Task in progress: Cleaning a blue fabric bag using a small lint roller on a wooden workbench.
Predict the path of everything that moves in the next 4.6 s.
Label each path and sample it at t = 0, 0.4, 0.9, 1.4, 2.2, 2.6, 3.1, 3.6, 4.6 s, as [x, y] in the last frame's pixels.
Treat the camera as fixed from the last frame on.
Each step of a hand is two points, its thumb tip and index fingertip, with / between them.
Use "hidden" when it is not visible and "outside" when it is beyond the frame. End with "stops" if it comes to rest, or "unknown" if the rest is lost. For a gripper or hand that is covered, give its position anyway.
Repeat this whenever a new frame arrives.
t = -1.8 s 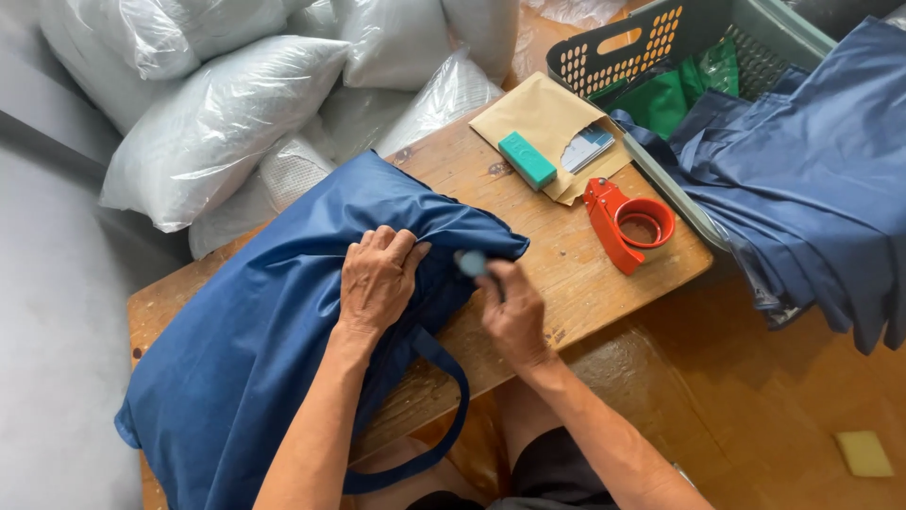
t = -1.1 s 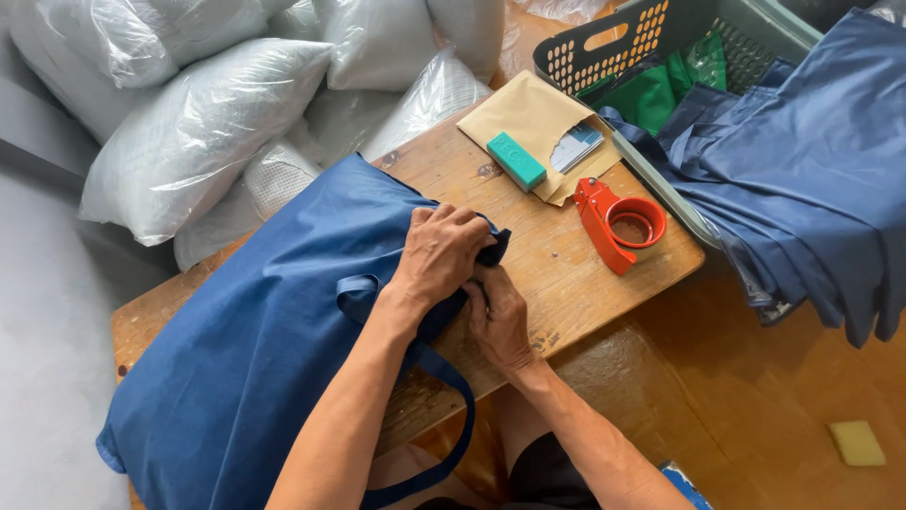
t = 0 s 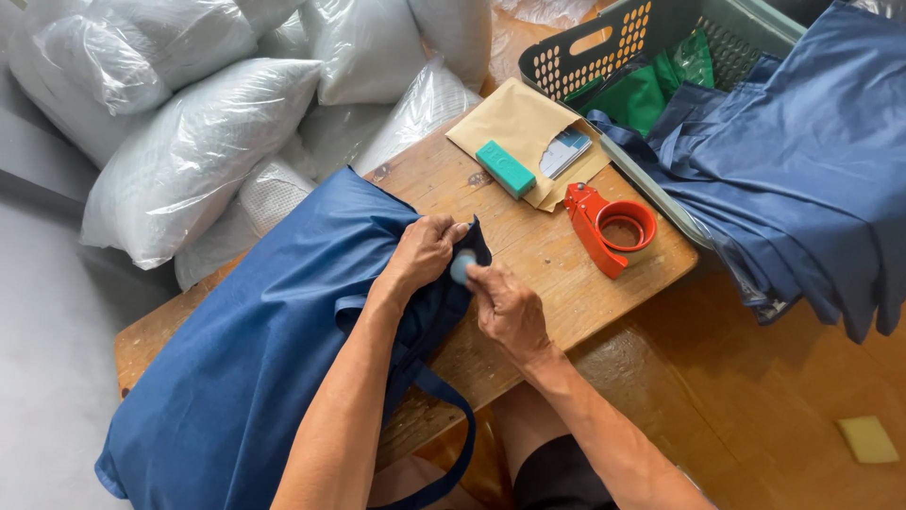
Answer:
stuffed blue fabric bag with handles: [272, 350] [274, 345] [272, 343] [275, 340] [292, 360] [292, 360] [271, 353] [268, 313] [270, 328]
small light blue lint brush: [467, 271] [443, 307] [437, 318] [412, 367] [509, 356] [488, 297] [454, 314] [449, 284] [275, 444]
left hand: [462, 226]/[459, 241] [461, 224]/[453, 245] [456, 219]/[445, 243] [458, 219]/[428, 236] [496, 388]/[504, 374] [285, 496]/[196, 495] [305, 479]/[177, 484] [284, 412]/[179, 418] [349, 471]/[352, 461]
right hand: [469, 283]/[467, 274] [441, 310]/[437, 304] [443, 321]/[434, 309] [419, 370]/[410, 360] [529, 356]/[504, 323] [472, 309]/[485, 285] [430, 326]/[448, 329] [425, 298]/[447, 292] [295, 438]/[276, 441]

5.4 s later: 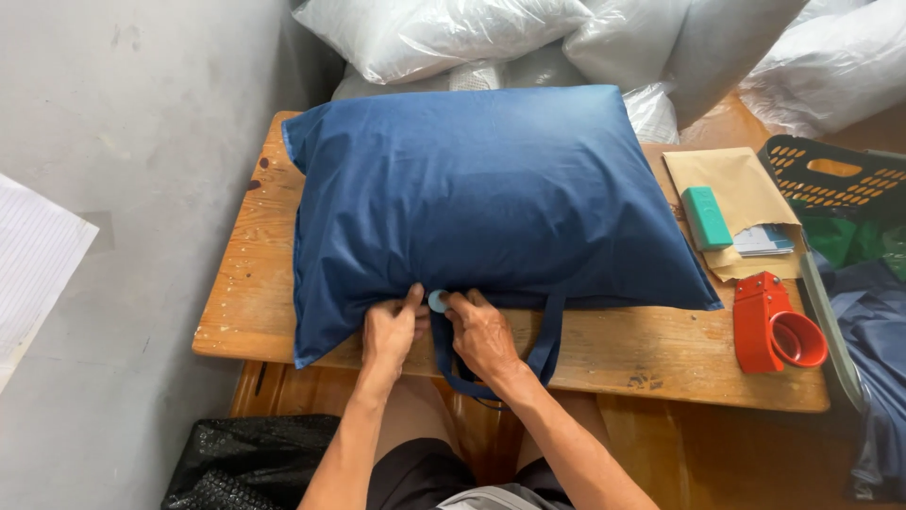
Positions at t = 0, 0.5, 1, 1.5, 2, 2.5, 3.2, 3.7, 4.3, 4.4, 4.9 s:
small light blue lint brush: [439, 302] [435, 366] [442, 373] [452, 365] [453, 352] [464, 363] [478, 370] [494, 361] [495, 358] [495, 357] [497, 372]
left hand: [420, 285]/[419, 303] [434, 300]/[419, 297] [435, 289]/[421, 294] [432, 288]/[423, 294] [448, 291]/[440, 294] [435, 290]/[431, 296] [449, 317]/[427, 305] [447, 316]/[423, 304] [473, 349]/[475, 341] [477, 354]/[468, 347] [478, 384]/[463, 389]
right hand: [450, 310]/[441, 304] [451, 371]/[446, 371] [456, 378]/[448, 378] [464, 374]/[468, 376] [467, 358]/[464, 357] [480, 373]/[483, 381] [508, 384]/[483, 371] [516, 374]/[501, 369] [509, 372]/[502, 356] [511, 370]/[501, 353] [512, 386]/[505, 366]

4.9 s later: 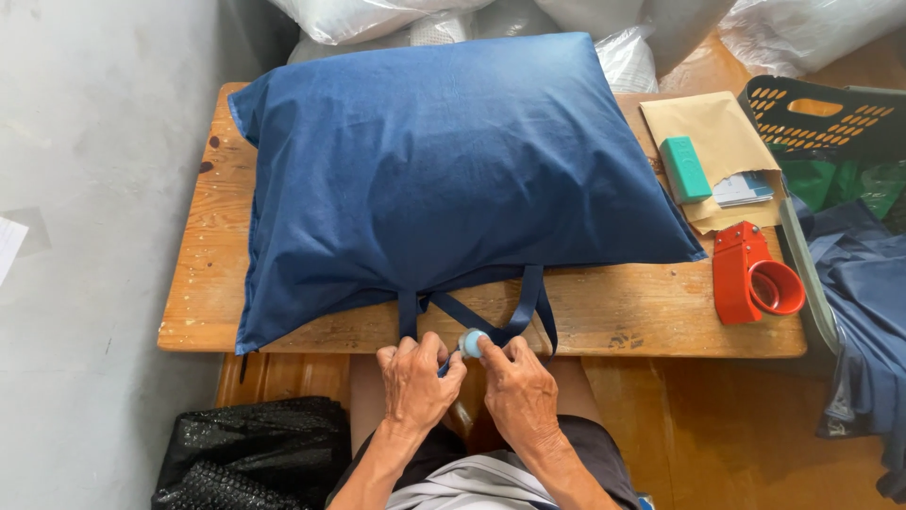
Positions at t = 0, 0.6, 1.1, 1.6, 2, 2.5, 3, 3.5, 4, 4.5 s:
small light blue lint brush: [474, 344] [501, 325] [486, 321] [458, 331] [485, 310] [502, 291] [524, 259] [525, 268] [506, 303] [501, 320]
left hand: [456, 357]/[441, 364] [447, 352]/[438, 363] [447, 357]/[439, 365] [447, 359]/[438, 367] [479, 326]/[446, 332] [463, 341]/[462, 337] [460, 344]/[460, 336] [460, 345]/[460, 334] [461, 345]/[462, 335] [461, 356]/[458, 342]
right hand: [490, 357]/[481, 338] [514, 338]/[507, 324] [499, 332]/[491, 315] [474, 337]/[462, 330] [497, 320]/[490, 308] [515, 300]/[506, 292] [539, 268]/[527, 251] [537, 277]/[529, 267] [516, 309]/[508, 295] [515, 330]/[502, 315]

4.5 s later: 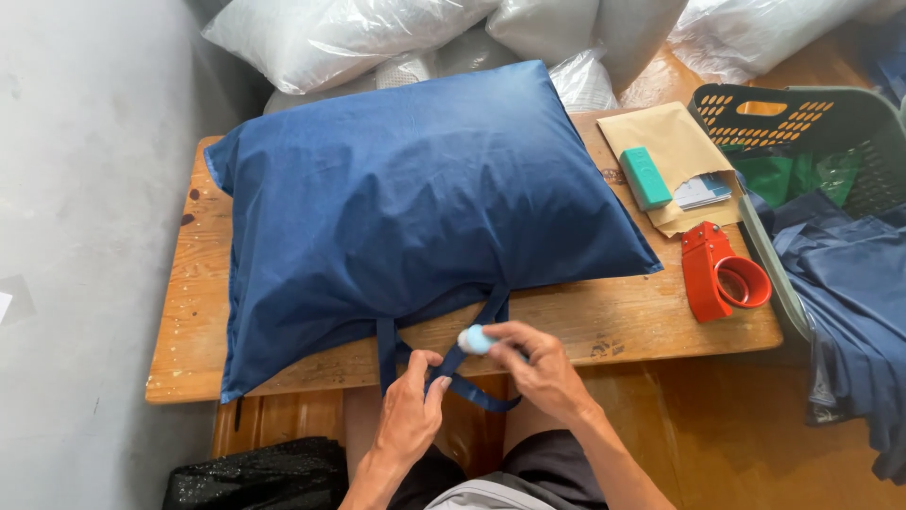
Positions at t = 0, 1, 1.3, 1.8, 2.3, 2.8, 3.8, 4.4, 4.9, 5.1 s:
stuffed blue fabric bag with handles: [411, 195] [417, 192] [410, 192] [405, 192] [406, 194] [412, 194] [428, 211] [438, 196] [442, 180] [435, 178]
small light blue lint brush: [480, 340] [496, 245] [502, 251] [401, 190] [505, 252] [385, 182] [515, 261] [517, 236] [485, 228] [485, 188]
left hand: [445, 379]/[441, 366] [407, 174]/[403, 190] [402, 173]/[396, 189] [396, 174]/[394, 191] [391, 174]/[393, 193] [373, 172]/[380, 179] [480, 267]/[517, 264] [416, 198]/[532, 223] [401, 127]/[522, 163] [394, 89]/[514, 135]
right hand: [494, 348]/[481, 335] [506, 260]/[503, 242] [510, 267]/[507, 249] [410, 201]/[407, 184] [517, 263]/[512, 249] [391, 192]/[388, 180] [523, 285]/[521, 256] [534, 254]/[521, 223] [497, 239]/[482, 210] [494, 209]/[487, 181]

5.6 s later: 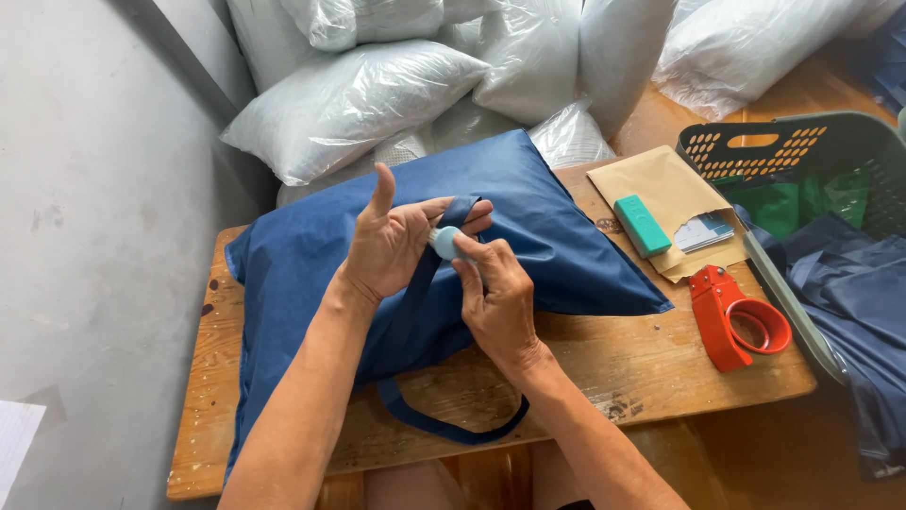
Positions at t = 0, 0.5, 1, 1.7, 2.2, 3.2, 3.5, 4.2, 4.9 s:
small light blue lint brush: [449, 244] [419, 260] [378, 340] [394, 324] [410, 268] [479, 301] [499, 308] [431, 394] [628, 306]
left hand: [372, 166]/[479, 202] [443, 215]/[462, 204] [442, 211]/[459, 205] [440, 212]/[460, 208] [373, 185]/[459, 207] [433, 216]/[437, 218] [431, 215]/[433, 224] [433, 215]/[430, 226] [384, 365]/[387, 372]
right hand: [460, 259]/[453, 234] [432, 277]/[420, 259] [395, 344]/[377, 341] [414, 335]/[397, 319] [425, 268]/[417, 264] [494, 311]/[486, 304] [510, 324]/[504, 308] [447, 402]/[431, 384] [600, 319]/[602, 309]

